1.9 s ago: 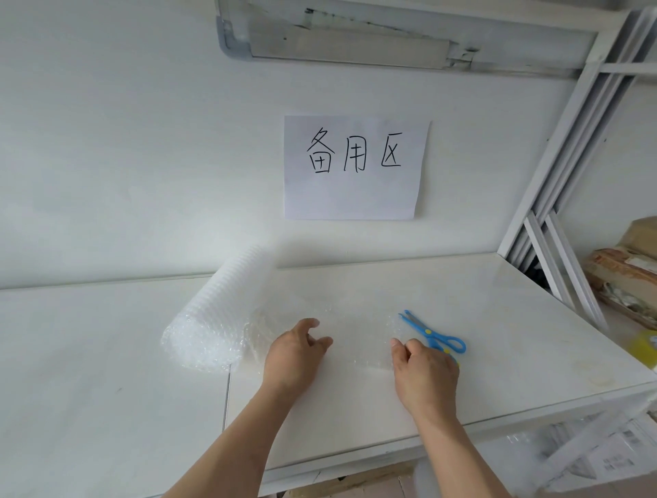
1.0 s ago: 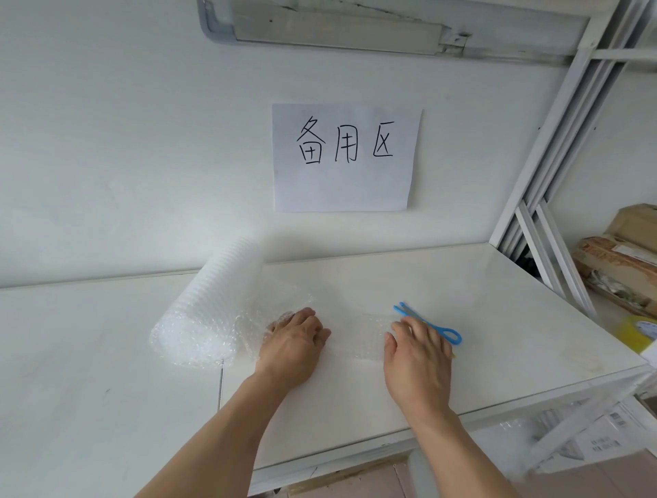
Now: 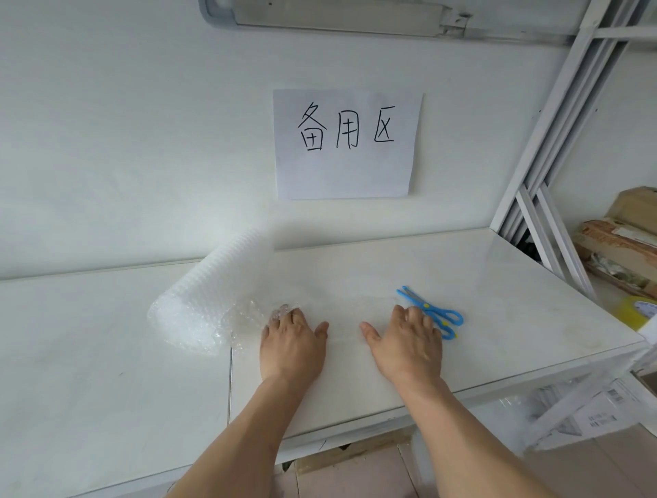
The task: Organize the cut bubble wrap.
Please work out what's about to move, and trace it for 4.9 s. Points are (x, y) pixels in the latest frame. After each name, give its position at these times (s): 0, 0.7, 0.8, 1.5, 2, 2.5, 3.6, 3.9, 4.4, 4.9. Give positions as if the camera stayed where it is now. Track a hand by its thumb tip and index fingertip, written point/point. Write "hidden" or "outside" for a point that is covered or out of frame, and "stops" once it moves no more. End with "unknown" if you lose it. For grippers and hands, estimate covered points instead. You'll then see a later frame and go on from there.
roll of bubble wrap: (210, 293) (210, 293) (210, 293) (210, 293) (210, 293) (213, 296) (133, 320) (124, 321) (92, 331) (92, 334)
cut piece of bubble wrap: (347, 320) (365, 307) (372, 297) (368, 250) (363, 261) stops
left hand: (321, 318)/(297, 309) (331, 318)/(327, 320) (343, 310)/(338, 305) (337, 255)/(332, 239) (333, 258)/(330, 254) (286, 283)/(289, 278) (198, 311)/(210, 303) (192, 323)/(193, 316) (229, 326)/(203, 317) (197, 362)/(196, 361)
right hand: (365, 320)/(397, 313) (399, 314)/(405, 315) (406, 302)/(414, 302) (397, 247)/(402, 241) (389, 257)/(397, 247) (315, 292)/(326, 291) (255, 336)/(261, 334) (259, 313)/(257, 314) (275, 303)/(272, 301) (306, 282)/(303, 313)

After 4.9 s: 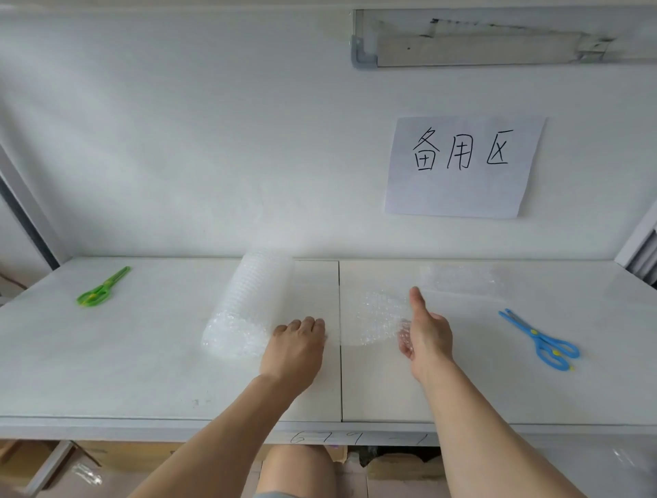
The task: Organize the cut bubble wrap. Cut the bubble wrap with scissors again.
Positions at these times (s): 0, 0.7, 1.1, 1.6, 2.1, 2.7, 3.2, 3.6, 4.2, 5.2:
roll of bubble wrap: (248, 304) (265, 308) (278, 312) (283, 313) (283, 313) (285, 312) stops
blue scissors: (540, 339) (540, 339) (540, 339) (536, 332) (497, 350) (427, 353) (419, 374) (418, 376) (401, 359) (400, 348)
left hand: (314, 342)/(313, 341) (377, 332)/(389, 369) (363, 332)/(373, 334) (369, 325)/(378, 328) (369, 324)/(378, 331) (373, 323)/(380, 330) (373, 323)/(380, 329) (373, 321)/(379, 327) (375, 323)/(378, 333) (382, 327)/(381, 337)
right hand: (414, 288)/(407, 316) (410, 314)/(415, 317) (444, 313)/(452, 326) (535, 340)/(542, 342) (499, 361)/(519, 370) (420, 361)/(420, 362) (408, 373)/(407, 377) (406, 373)/(407, 372) (394, 352)/(386, 371) (389, 341)/(385, 360)

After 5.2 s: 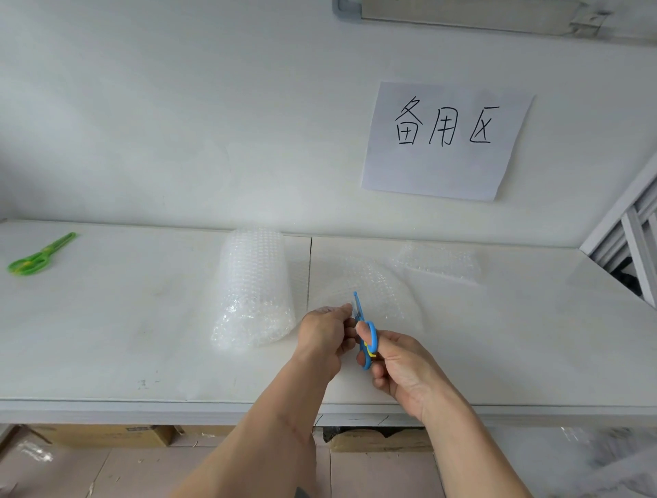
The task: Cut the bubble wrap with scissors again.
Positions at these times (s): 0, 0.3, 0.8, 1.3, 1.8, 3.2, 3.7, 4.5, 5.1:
roll of bubble wrap: (254, 290) (253, 289) (255, 288) (254, 289) (255, 289) (264, 292) (265, 292) stops
blue scissors: (365, 330) (366, 332) (365, 333) (365, 332) (365, 328) (372, 324) (373, 324) (374, 316) (375, 311)
left hand: (350, 307)/(349, 317) (350, 309)/(350, 319) (349, 307)/(350, 317) (350, 309)/(352, 319) (348, 298)/(350, 312) (358, 308)/(365, 318) stops
right hand: (356, 322)/(351, 340) (356, 325)/(351, 342) (356, 327)/(354, 346) (357, 322)/(349, 344) (356, 322)/(352, 343) (361, 315)/(357, 335) (362, 314)/(360, 334) (364, 302)/(363, 331) (363, 303)/(364, 326)

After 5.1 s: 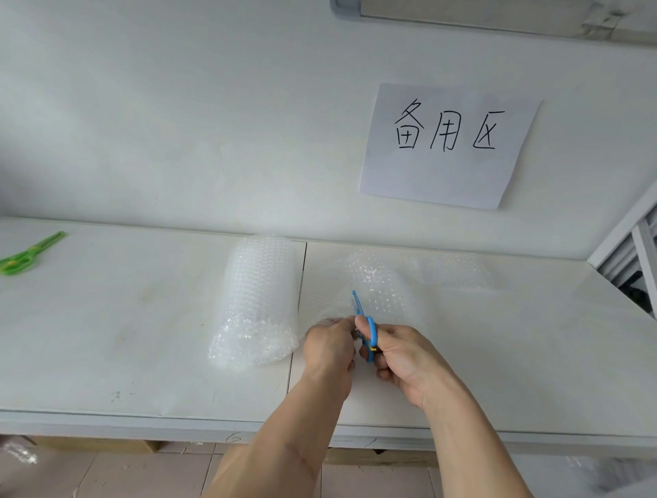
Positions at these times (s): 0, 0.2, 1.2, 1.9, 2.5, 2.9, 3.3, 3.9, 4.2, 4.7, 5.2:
roll of bubble wrap: (257, 302) (258, 302) (259, 304) (258, 306) (259, 305) (258, 305) (259, 305) (262, 306) (262, 307) (265, 308) (272, 303)
blue scissors: (365, 325) (367, 327) (367, 329) (363, 327) (365, 323) (365, 319) (363, 316) (364, 317) (364, 312) (369, 316) (374, 319)
left hand: (353, 325)/(360, 327) (354, 306)/(359, 326) (358, 331)/(365, 332) (351, 318)/(358, 323) (351, 321)/(360, 320) (354, 322)/(362, 320) (351, 320)/(359, 319) (349, 317)/(350, 310) (352, 318)/(359, 314) (355, 295)/(361, 314) (358, 306)/(361, 304)
right hand: (353, 316)/(354, 341) (356, 318)/(357, 343) (351, 312)/(361, 348) (354, 317)/(358, 342) (352, 311)/(354, 339) (353, 309)/(353, 336) (353, 307)/(353, 335) (352, 306)/(356, 334) (351, 302)/(353, 326) (360, 307)/(361, 331) (366, 306)/(361, 341)

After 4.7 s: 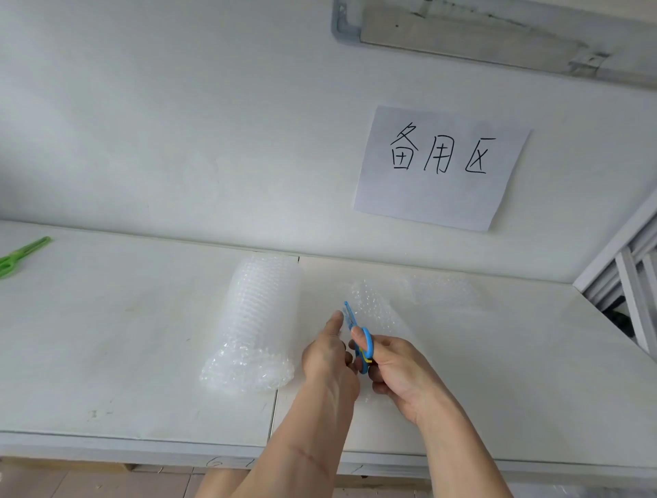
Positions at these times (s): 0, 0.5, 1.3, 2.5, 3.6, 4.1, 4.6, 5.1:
roll of bubble wrap: (254, 324) (262, 319) (264, 318) (261, 317) (262, 316) (261, 316) (256, 316) (225, 312)
blue scissors: (359, 337) (365, 339) (365, 334) (366, 326) (361, 317) (356, 315) (351, 311) (369, 304)
left hand: (346, 314)/(351, 334) (349, 326)/(352, 324) (356, 335)/(360, 337) (352, 327)/(354, 332) (351, 337)/(350, 339) (346, 341)/(345, 340) (339, 344)/(337, 345) (313, 319)/(308, 322)
right hand: (351, 327)/(350, 352) (357, 327)/(351, 361) (352, 320)/(354, 355) (356, 313)/(349, 340) (353, 304)/(348, 330) (348, 302)/(345, 325) (343, 300)/(340, 320) (355, 304)/(371, 313)

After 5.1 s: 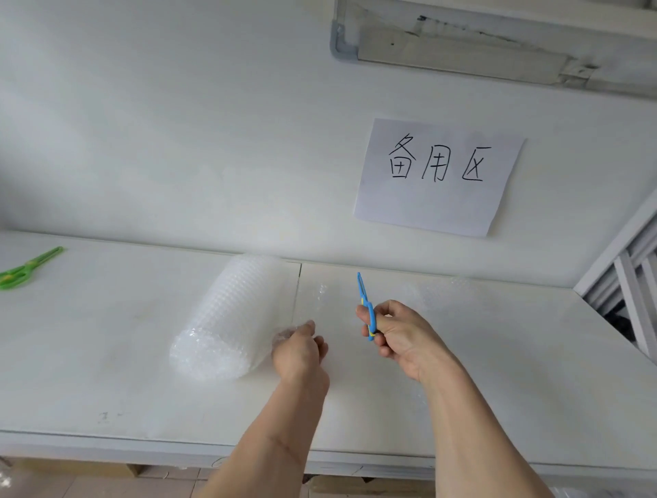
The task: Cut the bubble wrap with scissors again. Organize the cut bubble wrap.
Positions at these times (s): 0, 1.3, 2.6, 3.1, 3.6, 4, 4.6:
roll of bubble wrap: (230, 317) (246, 317) stops
cut piece of bubble wrap: (385, 359) (427, 368) (394, 348) (396, 359) (388, 360) (381, 360) (393, 364)
blue scissors: (368, 308) (491, 375) stops
left hand: (314, 324)/(310, 327) (397, 374)/(397, 377) (365, 352)/(353, 377) (371, 353)/(351, 362) (373, 352)/(371, 351) (368, 356)/(361, 329) (368, 358)/(338, 351)
right hand: (355, 309)/(371, 317) (461, 365)/(465, 358) (431, 361)/(425, 378) (424, 368)/(433, 393) (406, 357)/(411, 330) (390, 367)/(400, 340) (407, 372)/(445, 382)

